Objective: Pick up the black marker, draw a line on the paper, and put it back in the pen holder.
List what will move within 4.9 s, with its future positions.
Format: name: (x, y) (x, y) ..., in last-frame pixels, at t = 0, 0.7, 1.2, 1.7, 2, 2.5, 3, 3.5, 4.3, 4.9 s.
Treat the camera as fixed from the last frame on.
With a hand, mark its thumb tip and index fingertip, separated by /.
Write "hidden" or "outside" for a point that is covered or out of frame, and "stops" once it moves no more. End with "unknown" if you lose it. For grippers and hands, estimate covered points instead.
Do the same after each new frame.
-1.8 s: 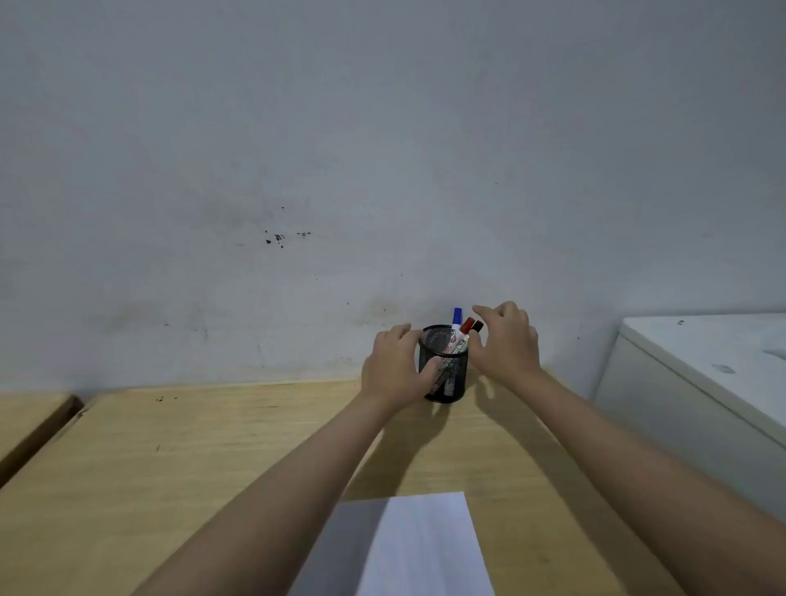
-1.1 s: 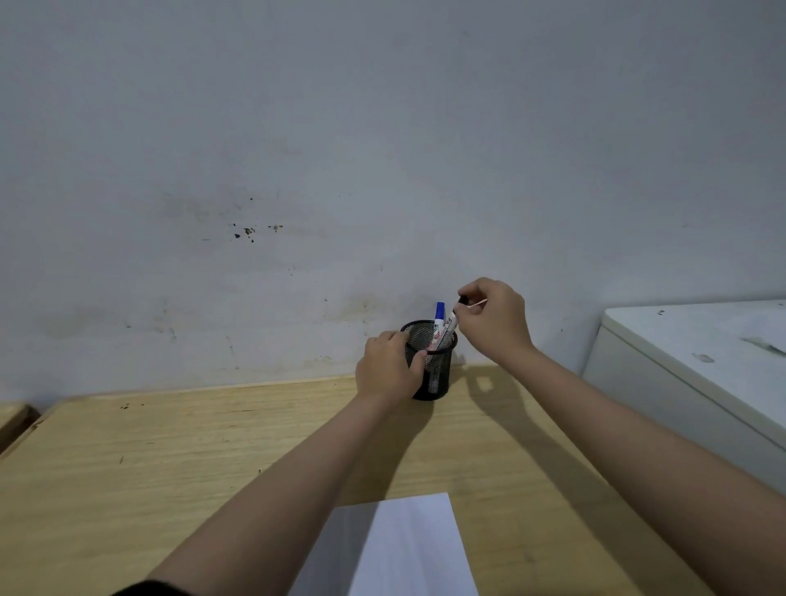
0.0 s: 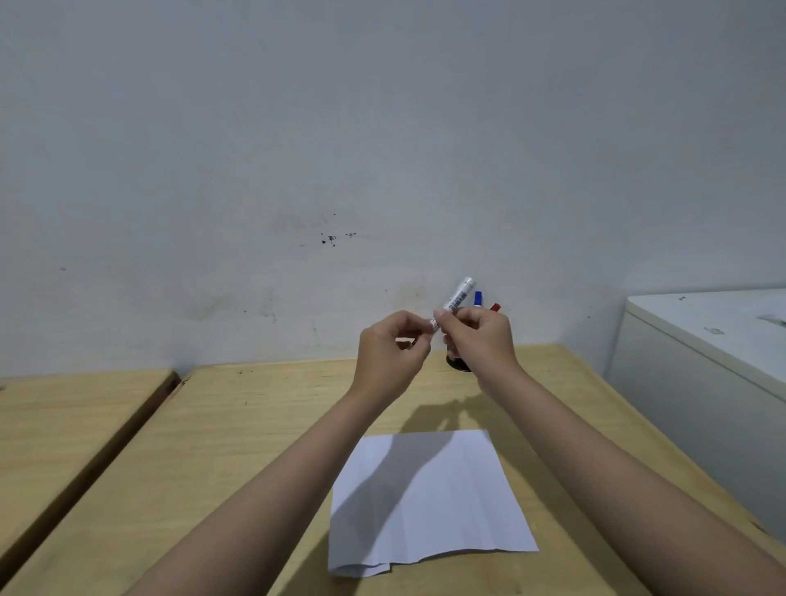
black marker with white barrel: (451, 306) (451, 314) (450, 342) (431, 384) (393, 419) (381, 433) (378, 440) (399, 426) (436, 404) (432, 378)
black marker cap: hidden (405, 356) (359, 415) (358, 414) (358, 414) (358, 414) (358, 414) (358, 414) (374, 393) (376, 387)
left hand: (428, 333)/(432, 331) (404, 361)/(412, 360) (352, 420)/(363, 414) (345, 422)/(345, 410) (341, 470)/(338, 455) (346, 466)/(338, 448) (344, 470)/(335, 453) (343, 473)/(336, 454) (369, 394)/(369, 389) (375, 390)/(375, 384)
right hand: (437, 308)/(435, 322) (430, 322)/(427, 332) (433, 347)/(433, 355) (400, 388)/(404, 388) (365, 425)/(366, 426) (348, 443)/(355, 437) (344, 448)/(351, 442) (372, 426)/(374, 424) (406, 397)/(410, 396) (399, 379)/(401, 379)

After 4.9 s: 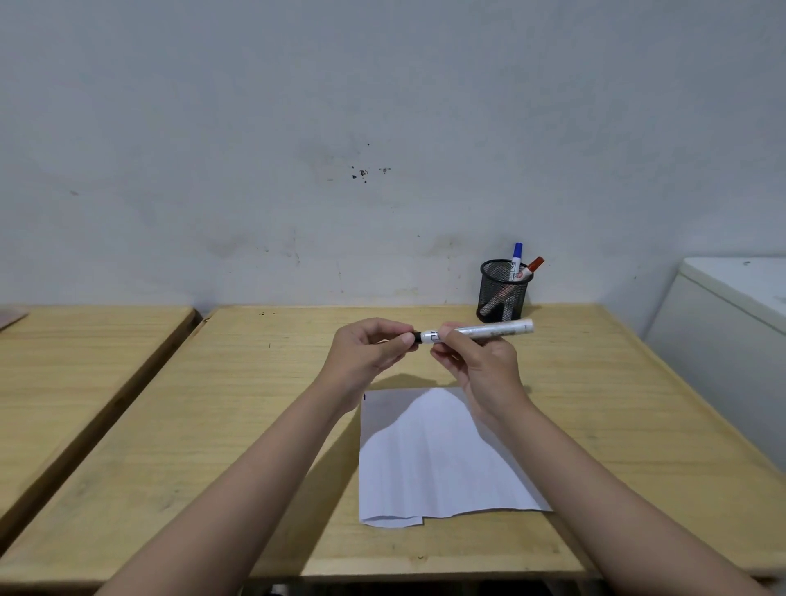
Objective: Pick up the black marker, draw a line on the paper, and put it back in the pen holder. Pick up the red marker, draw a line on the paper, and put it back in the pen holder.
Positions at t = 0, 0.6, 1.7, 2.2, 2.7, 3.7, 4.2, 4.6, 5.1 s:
black marker with white barrel: (474, 332) (463, 318) (500, 275) (492, 278) stops
red marker with white barrel: (511, 286) (511, 286) hidden (533, 242) (475, 258) (477, 292) (487, 311) (471, 330) (425, 375)
black marker cap: (415, 338) (437, 310) (505, 248) (490, 247) stops
red marker cap: (536, 263) (536, 263) hidden (559, 218) (504, 305) (425, 333) (369, 356) (373, 364) (372, 366)
left hand: (412, 341)/(412, 334) (435, 308)/(434, 300) (513, 274)/(494, 268) (508, 271)/(491, 258) (484, 275)/(491, 257) (426, 334)/(433, 329) (370, 365)/(374, 349) (367, 375)/(370, 357) (376, 420)/(365, 396)
right hand: (439, 331)/(441, 331) (453, 325)/(454, 309) (507, 259)/(503, 233) (548, 222)/(548, 218) (503, 306)/(507, 302) (445, 304)/(443, 317) (460, 321)/(455, 331) (441, 342)/(442, 350) (388, 386)/(393, 378)

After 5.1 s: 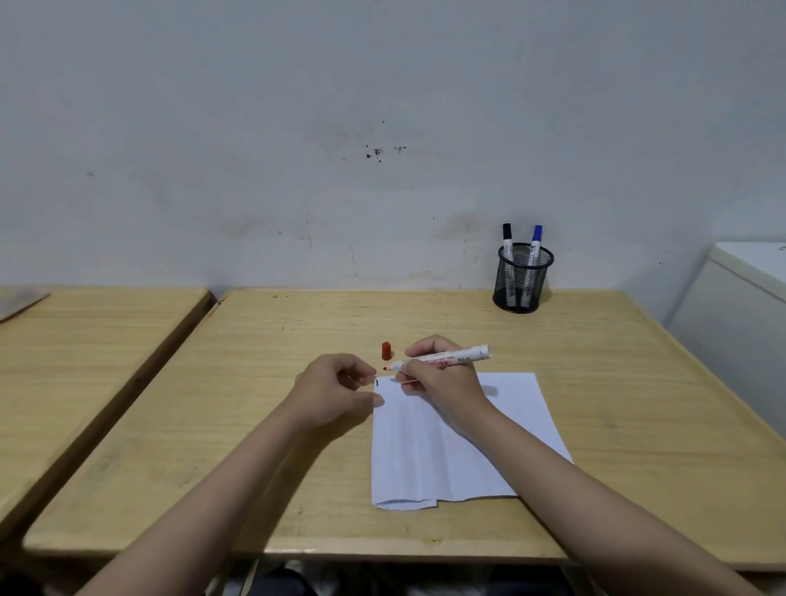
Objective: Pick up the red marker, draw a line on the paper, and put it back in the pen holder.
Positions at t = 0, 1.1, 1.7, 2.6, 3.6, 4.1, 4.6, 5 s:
red marker with white barrel: (438, 360) (421, 377) (448, 366) (471, 345) (496, 303) (486, 288) (554, 210) (518, 256)
red marker cap: (386, 350) (386, 350) (386, 350) (401, 334) (425, 300) (454, 279) (572, 174) (518, 231)
left hand: (389, 404)/(377, 380) (384, 401)/(376, 382) (385, 392)/(382, 355) (392, 338)/(395, 332) (418, 306)/(424, 299) (449, 276)/(452, 269) (518, 254)/(496, 238) (518, 256)/(504, 248)
right hand: (400, 370)/(406, 362) (384, 382)/(389, 380) (415, 361)/(417, 362) (431, 337)/(433, 338) (433, 302)/(447, 289) (470, 294)/(472, 275) (554, 199)/(572, 170) (512, 239)/(518, 229)

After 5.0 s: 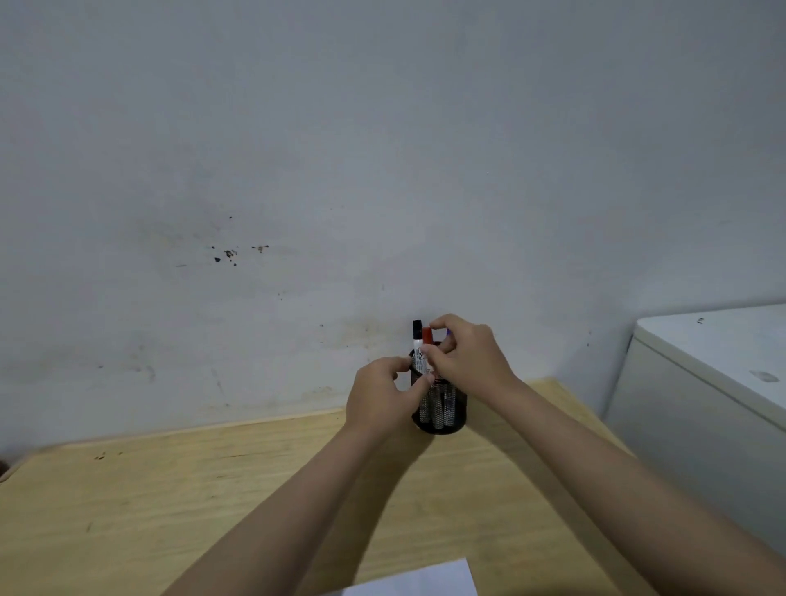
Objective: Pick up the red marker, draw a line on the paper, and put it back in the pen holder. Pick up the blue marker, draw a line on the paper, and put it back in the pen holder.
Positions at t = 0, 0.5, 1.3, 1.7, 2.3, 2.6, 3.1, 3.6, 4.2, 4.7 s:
blue marker with white barrel: (448, 391) (450, 369) (390, 435) (332, 575) outside outside outside outside outside outside
red marker cap: (427, 335) (411, 339) stops
blue marker cap: (450, 330) (451, 329) (444, 477) (381, 552) outside outside (201, 592) outside stops
left hand: (431, 369)/(414, 356) (431, 371)/(413, 355) (407, 435)/(416, 407) (313, 569)/(318, 575) outside outside (198, 590)/(212, 572) outside/(189, 553) outside outside
right hand: (423, 345)/(429, 329) (447, 332)/(450, 316) (441, 482)/(462, 499) (360, 500)/(364, 483) (280, 595)/outside (320, 556)/(300, 577) (328, 573)/outside (293, 581)/outside outside outside

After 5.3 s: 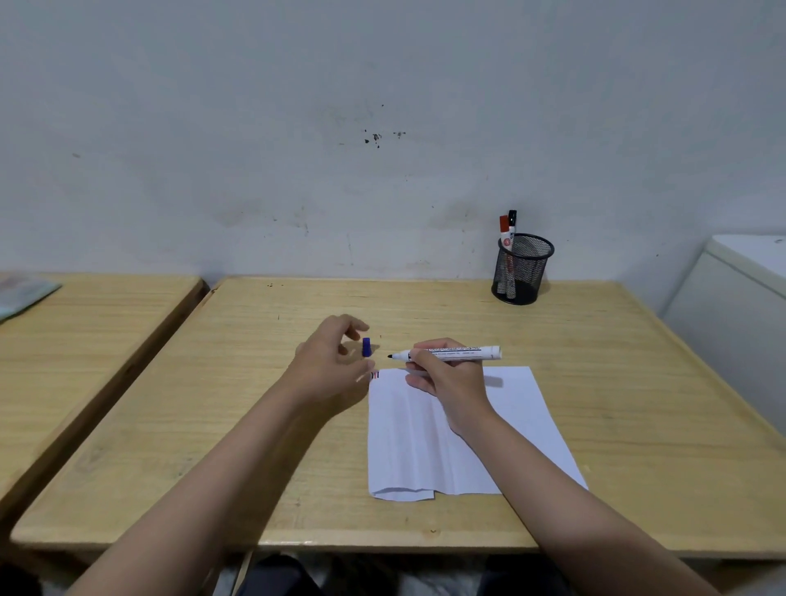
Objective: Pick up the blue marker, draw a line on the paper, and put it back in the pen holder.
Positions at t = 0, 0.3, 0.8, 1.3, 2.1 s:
blue marker with white barrel: (446, 354) (450, 352) (467, 328) (469, 296) (571, 203)
blue marker cap: (366, 347) (378, 340) (401, 326) (408, 302) (598, 165)
left hand: (375, 363)/(373, 332) (368, 346)/(371, 344) (394, 333)/(398, 325) (404, 305)/(405, 299) (508, 246)/(502, 238)
right hand: (412, 353)/(415, 351) (417, 349)/(420, 346) (428, 324)/(430, 322) (429, 294)/(432, 291) (587, 182)/(604, 154)

